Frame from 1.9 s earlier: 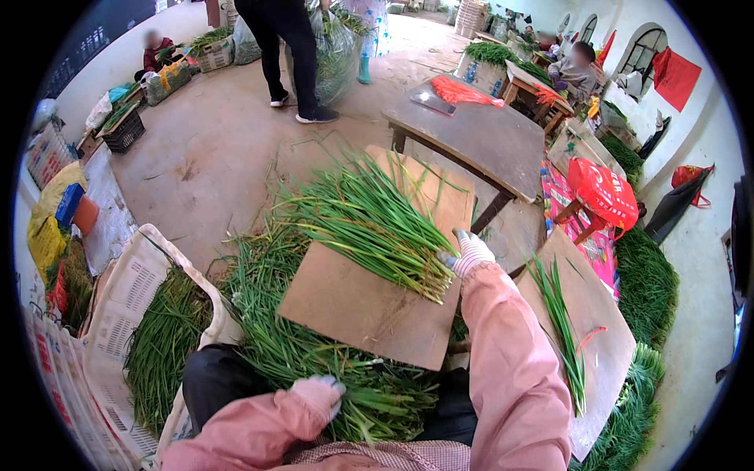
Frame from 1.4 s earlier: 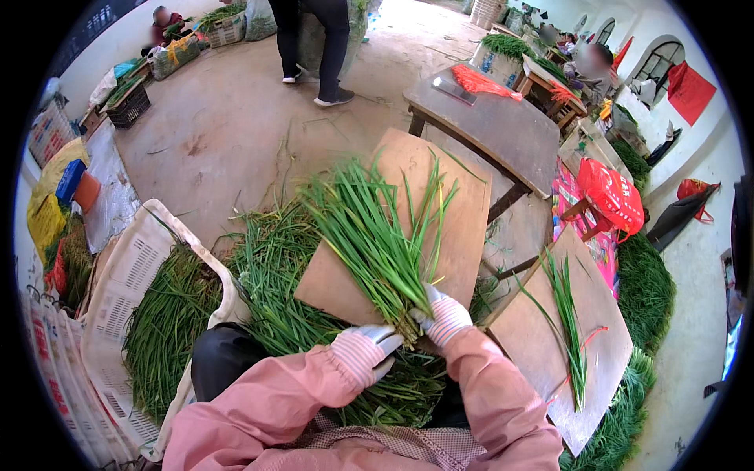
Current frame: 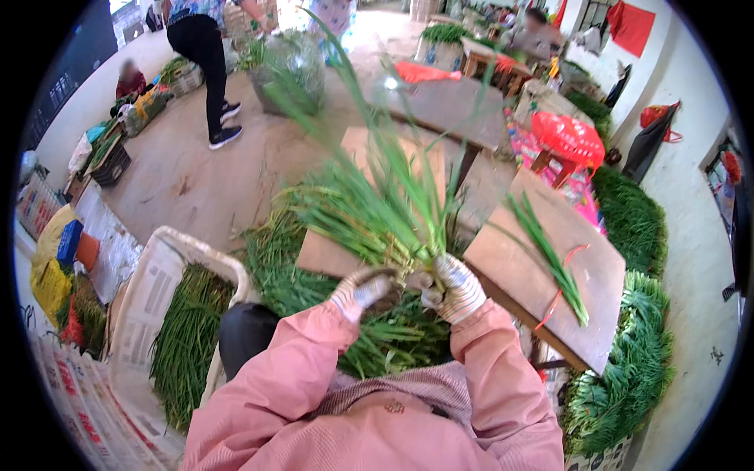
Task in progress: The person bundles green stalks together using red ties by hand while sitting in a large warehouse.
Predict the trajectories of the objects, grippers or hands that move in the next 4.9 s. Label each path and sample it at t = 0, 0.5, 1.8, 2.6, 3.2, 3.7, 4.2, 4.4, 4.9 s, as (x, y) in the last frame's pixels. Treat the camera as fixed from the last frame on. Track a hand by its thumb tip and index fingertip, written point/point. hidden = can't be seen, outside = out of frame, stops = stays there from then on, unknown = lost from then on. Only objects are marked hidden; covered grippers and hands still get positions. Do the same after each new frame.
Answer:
bunch of sorted green stalks: (401, 200) (343, 291) (251, 238) (342, 282) (337, 281) (217, 238) (332, 297) (319, 293) (311, 262)
left hand: (379, 280)/(385, 268) (329, 277)/(348, 260) (246, 220)/(251, 209) (347, 311)/(349, 302) (338, 303)/(348, 302) (255, 252)/(257, 249) (351, 310)/(347, 318) (347, 313)/(339, 317) (334, 289)/(330, 292)
right hand: (442, 257)/(427, 260) (382, 329)/(373, 333) (388, 382)/(383, 360) (370, 317)/(363, 319) (354, 318)/(357, 326) (372, 310)/(379, 307) (365, 334)/(361, 336) (362, 326)/(359, 330) (361, 309)/(352, 314)

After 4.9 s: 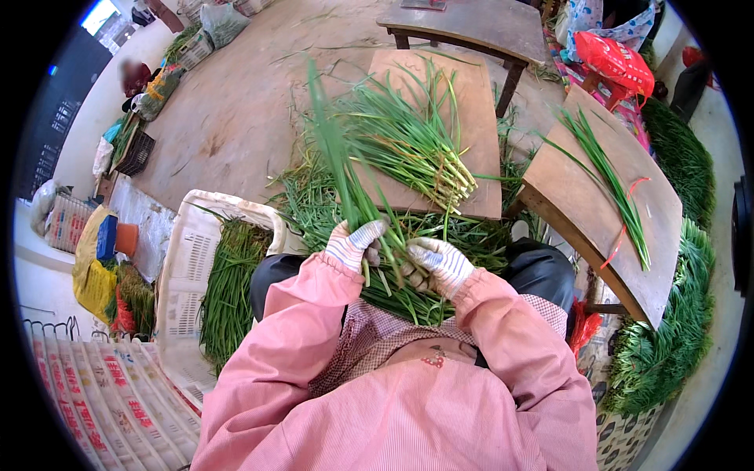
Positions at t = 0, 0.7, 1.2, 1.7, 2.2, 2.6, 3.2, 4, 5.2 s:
pile of untrimmed green stalks: (412, 146) (412, 146) (412, 146) (393, 119) (385, 141) (387, 136) (399, 136) (411, 144) (411, 144)
bunch of sorted green stalks: (351, 194) (372, 230) (196, 186) (329, 208) (270, 216) (287, 200) (310, 222) (359, 216) (378, 217)
left hand: (380, 223)/(376, 226) (405, 253)/(399, 252) (237, 175)/(241, 172) (371, 215)/(370, 204) (335, 213)/(325, 198) (310, 197)/(316, 186) (354, 224)/(358, 219) (398, 241)/(395, 247) (409, 251)/(404, 258)
right hand: (412, 244)/(403, 250) (410, 259)/(408, 261) (450, 231)/(459, 228) (453, 163)/(466, 144) (473, 181)/(470, 165) (484, 171)/(483, 161) (481, 179)/(484, 174) (418, 254)/(417, 254) (415, 270)/(410, 269)

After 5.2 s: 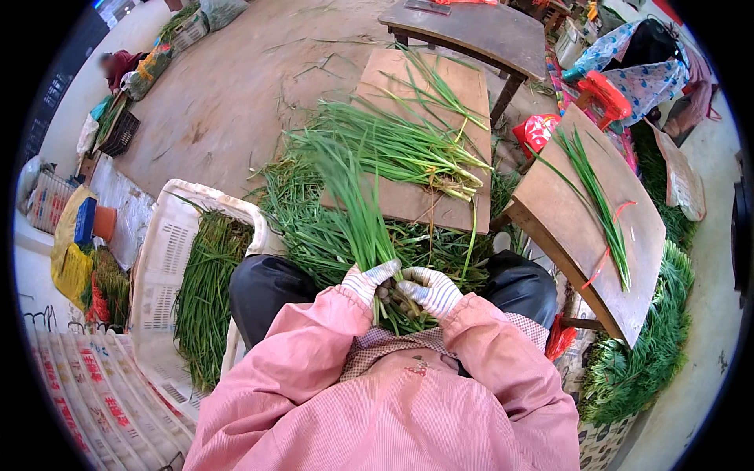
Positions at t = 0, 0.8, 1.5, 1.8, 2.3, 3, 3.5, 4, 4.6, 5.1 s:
bunch of sorted green stalks: (365, 224) (181, 192) (232, 208) (237, 217) (256, 198) (338, 196) (285, 187) (238, 159) (347, 225) (268, 200)
left hand: (395, 261)/(388, 267) (228, 184)/(227, 184) (286, 216)/(280, 204) (259, 222)/(265, 213) (314, 212)/(319, 209) (378, 231)/(377, 230) (328, 210)/(323, 215) (290, 181)/(284, 190) (376, 250)/(378, 260) (321, 213)/(316, 221)
right hand: (400, 280)/(394, 279) (414, 266)/(421, 256) (480, 172)/(482, 174) (525, 92)/(516, 109) (511, 115)/(499, 122) (400, 281)/(389, 270) (396, 221)/(386, 231) (413, 288)/(430, 253) (398, 292)/(388, 303) (400, 291)/(410, 284)

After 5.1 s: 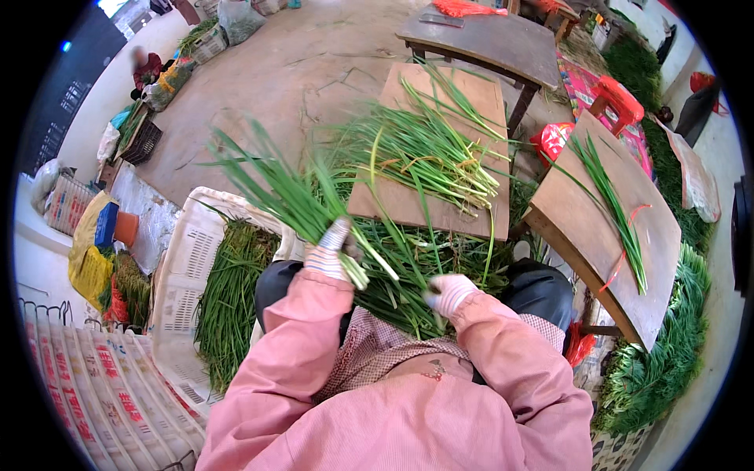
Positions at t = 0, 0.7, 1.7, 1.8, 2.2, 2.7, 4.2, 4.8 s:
bunch of sorted green stalks: (297, 206) (292, 196) (263, 207) (275, 195) (293, 210) (351, 242) (261, 178) (293, 194)
left hand: (348, 220)/(343, 228) (328, 203)/(323, 194) (321, 204)/(319, 199) (327, 202)/(329, 195) (332, 210)/(340, 207) (397, 250)/(398, 259) (309, 201)/(310, 203) (352, 206)/(347, 200)
right hand: (422, 296)/(431, 291) (468, 214)/(471, 208) (521, 142)/(519, 129) (531, 137)/(529, 131) outside (487, 237)/(486, 226) (450, 315)/(453, 302) (457, 195)/(462, 190)

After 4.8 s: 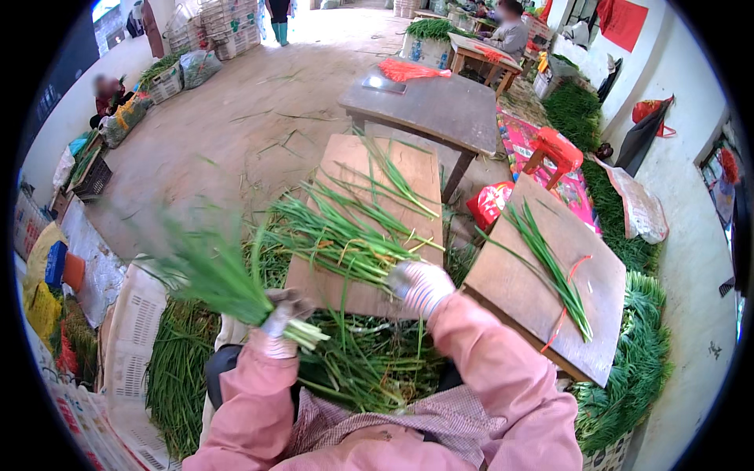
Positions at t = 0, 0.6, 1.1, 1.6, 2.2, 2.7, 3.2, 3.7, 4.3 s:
pile of untrimmed green stalks: (348, 241) (348, 241) (348, 241) (353, 246) (360, 235) (356, 238) (364, 238) stops
bunch of sorted green stalks: (230, 288) (259, 286) (303, 302) (280, 286) (243, 305) (239, 297) (241, 301) (236, 309) (286, 305)
left hand: (288, 303)/(282, 295) (286, 308)/(290, 298) (330, 329)/(343, 320) (329, 301)/(332, 295) (288, 306)/(280, 300) (274, 311)/(279, 301) (297, 318)/(296, 309) (289, 323)/(289, 315) (332, 334)/(327, 341)
right hand: (391, 283)/(396, 277) (431, 204)/(435, 204) (359, 357)/(352, 357) (394, 289)/(403, 265) (412, 266)/(415, 266) (402, 282)/(407, 264) (421, 255)/(426, 255) (425, 236)/(427, 231) (390, 379)/(385, 371)

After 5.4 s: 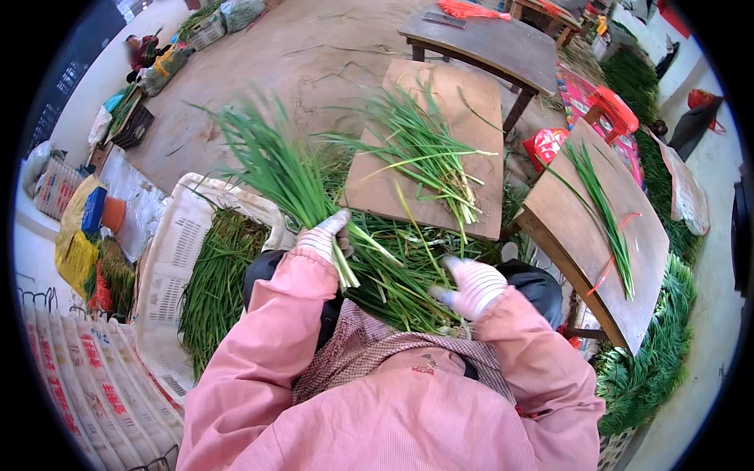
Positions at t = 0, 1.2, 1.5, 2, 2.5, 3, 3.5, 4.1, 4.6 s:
pile of untrimmed green stalks: (426, 153) (426, 153) (429, 152) (404, 156) (424, 180) stops
bunch of sorted green stalks: (295, 188) (195, 199) (283, 198) (263, 205) (255, 180) (345, 199) (383, 205) (582, 187) (600, 210)
left hand: (345, 213)/(339, 223) (247, 192)/(245, 190) (334, 213)/(332, 206) (322, 213)/(314, 209) (316, 207)/(317, 188) (387, 193)/(391, 188) (437, 238)/(444, 229) (562, 137)/(557, 128) (436, 120)/(431, 113)
right hand: (431, 294)/(448, 267) (434, 262)/(445, 256) (463, 196)/(483, 182) (467, 196)/(454, 175) (525, 173)/(522, 167) (516, 242)/(496, 219) (429, 294)/(433, 251) (608, 267)/(616, 239) (614, 284)/(628, 263)

